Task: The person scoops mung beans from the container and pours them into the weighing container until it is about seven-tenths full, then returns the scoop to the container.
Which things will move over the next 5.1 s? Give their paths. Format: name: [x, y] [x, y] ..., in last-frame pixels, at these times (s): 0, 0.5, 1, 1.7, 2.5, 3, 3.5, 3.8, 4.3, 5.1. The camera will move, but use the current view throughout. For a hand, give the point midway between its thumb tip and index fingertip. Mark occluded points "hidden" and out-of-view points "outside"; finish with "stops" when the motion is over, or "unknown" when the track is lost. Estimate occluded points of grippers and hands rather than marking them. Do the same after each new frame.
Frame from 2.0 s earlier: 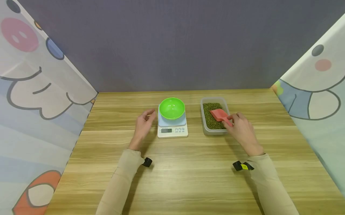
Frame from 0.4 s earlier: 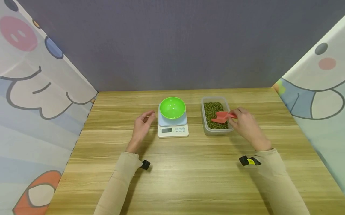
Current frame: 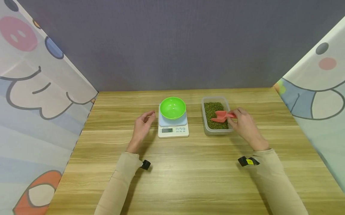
red plastic scoop: [222, 116] [222, 116] [222, 114] [223, 112] [225, 110] [225, 108] [221, 102] [213, 100] [200, 99] [187, 102]
right hand: [231, 117] [230, 116] [232, 116] [234, 116] [237, 114] [238, 111] [233, 104] [225, 102] [210, 100] [195, 101]

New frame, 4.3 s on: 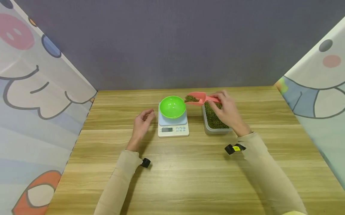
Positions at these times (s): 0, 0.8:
red plastic scoop: [200, 99] [187, 101]
right hand: [211, 99] [195, 100]

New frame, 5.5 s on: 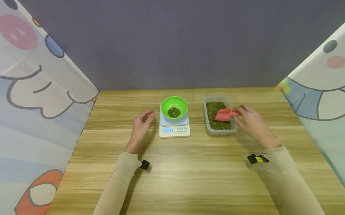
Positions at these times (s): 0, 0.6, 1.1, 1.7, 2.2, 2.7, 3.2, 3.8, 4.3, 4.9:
red plastic scoop: [226, 115] [223, 114] [221, 112] [221, 112] [222, 111] [224, 111] [226, 111] [227, 107] [218, 100] [196, 100]
right hand: [236, 115] [232, 114] [230, 112] [229, 113] [232, 113] [235, 113] [238, 113] [240, 109] [230, 102] [206, 99]

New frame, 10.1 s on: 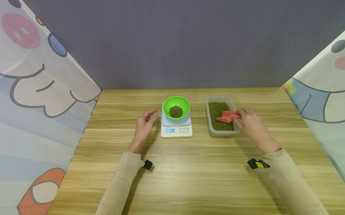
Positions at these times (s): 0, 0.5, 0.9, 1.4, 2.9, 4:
red plastic scoop: [227, 116] [226, 114] [225, 113] [225, 112] [229, 111] [221, 103]
right hand: [238, 117] [237, 115] [234, 113] [233, 113] [240, 114] [233, 104]

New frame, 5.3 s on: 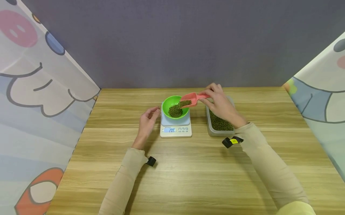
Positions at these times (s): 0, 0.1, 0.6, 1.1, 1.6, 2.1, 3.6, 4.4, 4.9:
red plastic scoop: [192, 99] [192, 99] [190, 99] [191, 99] [203, 103] [219, 105] [230, 118] [225, 113] [224, 111]
right hand: [200, 97] [200, 97] [198, 96] [200, 97] [214, 102] [232, 106] [240, 118] [235, 113] [232, 111]

